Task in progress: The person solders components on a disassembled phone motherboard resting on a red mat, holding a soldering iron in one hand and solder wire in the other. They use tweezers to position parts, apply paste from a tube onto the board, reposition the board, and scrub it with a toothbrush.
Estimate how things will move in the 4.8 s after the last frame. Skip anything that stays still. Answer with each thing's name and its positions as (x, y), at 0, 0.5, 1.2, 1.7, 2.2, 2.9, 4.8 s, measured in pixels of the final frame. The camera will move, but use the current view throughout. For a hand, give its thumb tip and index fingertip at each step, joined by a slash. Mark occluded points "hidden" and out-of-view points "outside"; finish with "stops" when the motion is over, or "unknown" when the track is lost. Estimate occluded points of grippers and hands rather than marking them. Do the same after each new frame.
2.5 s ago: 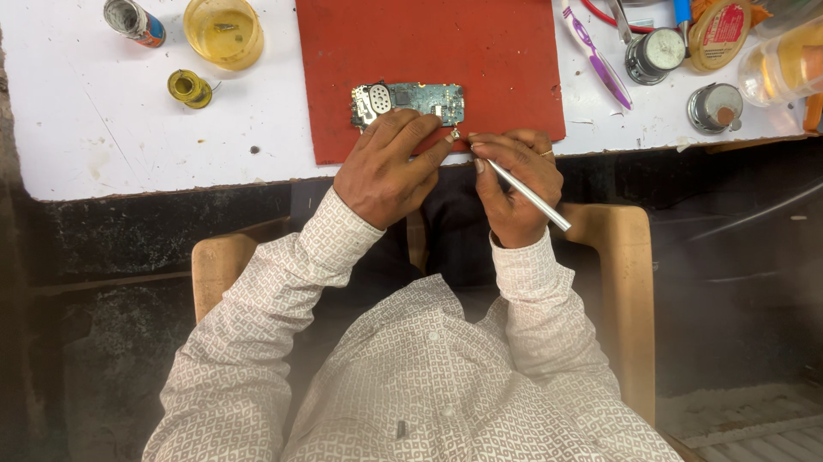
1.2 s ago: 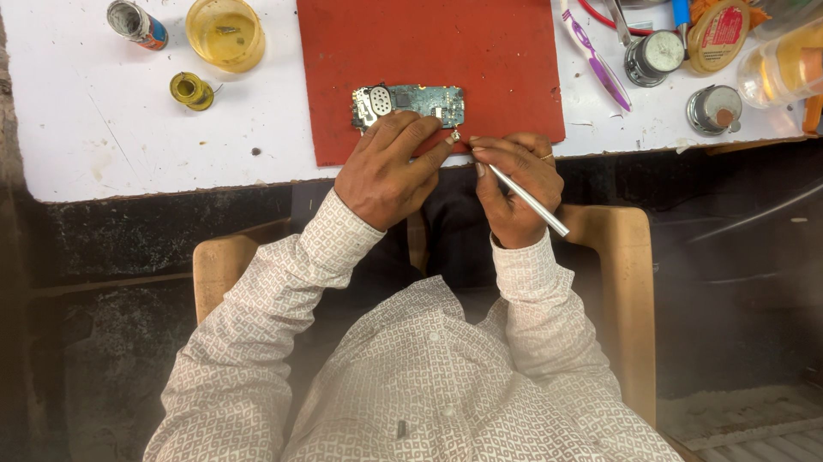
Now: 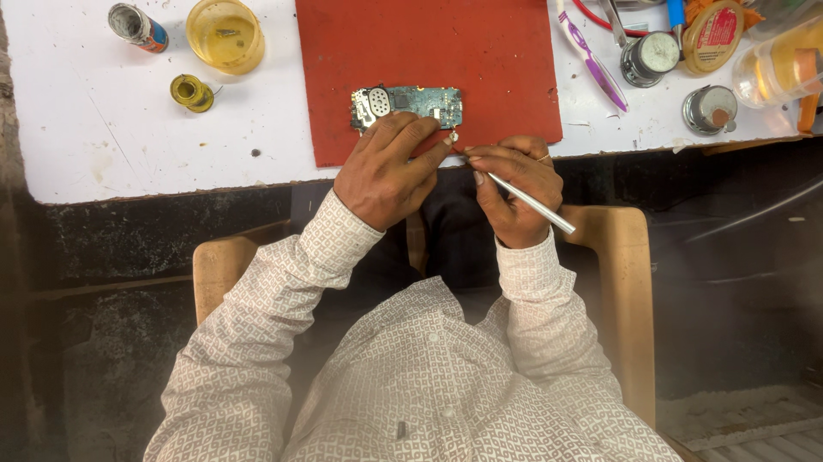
silver craft knife: (518, 194) (518, 193) (518, 191) (515, 188) (514, 188) (516, 185) (495, 187)
left hand: (432, 163)/(447, 138) (431, 164)/(446, 138) (446, 148)/(445, 130) stops
right hand: (473, 169)/(474, 160) (476, 163)/(479, 155) (475, 166)/(474, 154) (471, 166)/(472, 150) (471, 167)/(470, 152) (470, 161)/(472, 149) (460, 161)/(458, 150)

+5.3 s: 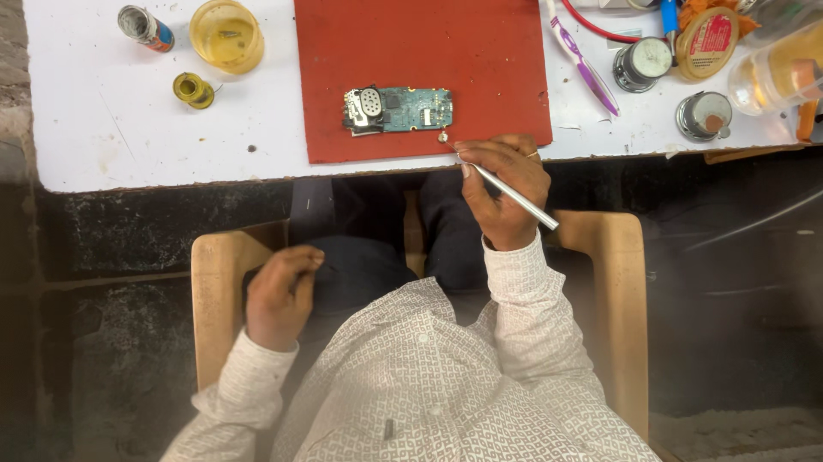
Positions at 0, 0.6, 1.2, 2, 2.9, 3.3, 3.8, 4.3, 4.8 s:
metal tweezers: hidden (324, 242) (397, 134) (396, 138) (400, 137) stops
left hand: (314, 261)/(312, 259) (332, 240)/(335, 237) (407, 140)/(406, 131) (409, 147)/(410, 136) stops

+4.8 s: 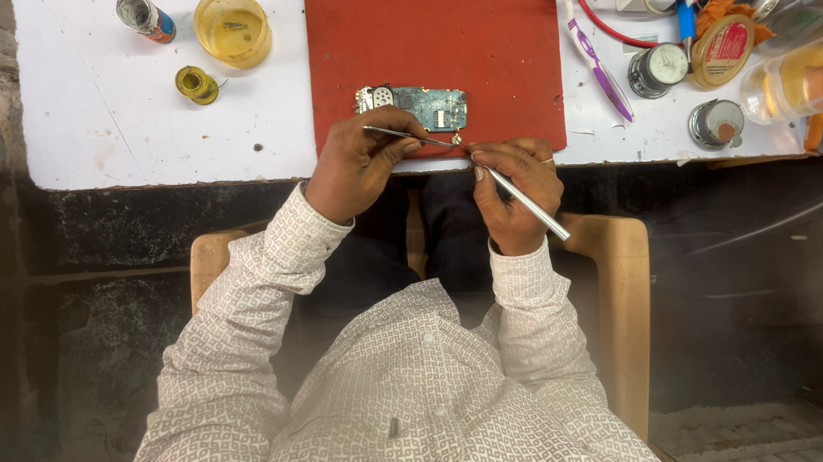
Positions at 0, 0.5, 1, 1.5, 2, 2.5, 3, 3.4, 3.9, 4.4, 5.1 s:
metal tweezers: (410, 136) (406, 130) (409, 128) (410, 128) (409, 128) (404, 129) (406, 128) (409, 131) (407, 132) (402, 124) (408, 118)
left hand: (414, 143)/(420, 134) (412, 134)/(416, 132) (414, 135)/(418, 131) (416, 135)/(420, 127) (416, 134)/(421, 131) (413, 134)/(415, 129) (416, 133)/(417, 127) (416, 136)/(417, 128) (416, 138)/(416, 128) (412, 130)/(415, 120) (418, 123)/(421, 121)

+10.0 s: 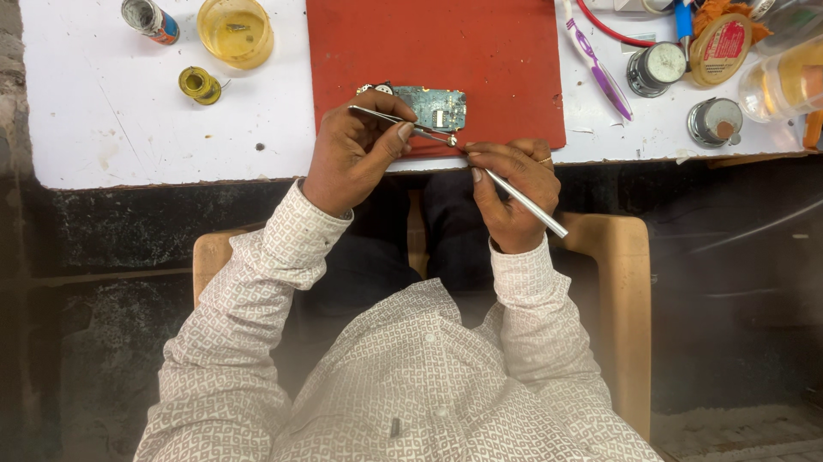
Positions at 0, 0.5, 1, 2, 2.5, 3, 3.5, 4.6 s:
silver craft knife: (514, 193) (514, 193) (514, 193) (514, 191) (566, 158) (464, 138) (457, 123) (571, 187)
metal tweezers: (400, 123) (401, 123) (403, 124) (389, 117) (296, 18) hidden hidden (323, 43)
left hand: (410, 130)/(412, 118) (410, 130)/(413, 122) (409, 128)/(414, 128) (396, 118)/(397, 117) (314, 35)/(287, 51) (368, 70)/(356, 45) (450, 76)/(443, 68) (447, 133)/(434, 111)
right hand: (475, 165)/(474, 158) (475, 165)/(474, 158) (475, 165)/(474, 158) (475, 165)/(474, 157) (541, 135)/(528, 135) (462, 142)/(473, 110) (460, 139)/(464, 97) (568, 179)/(538, 163)

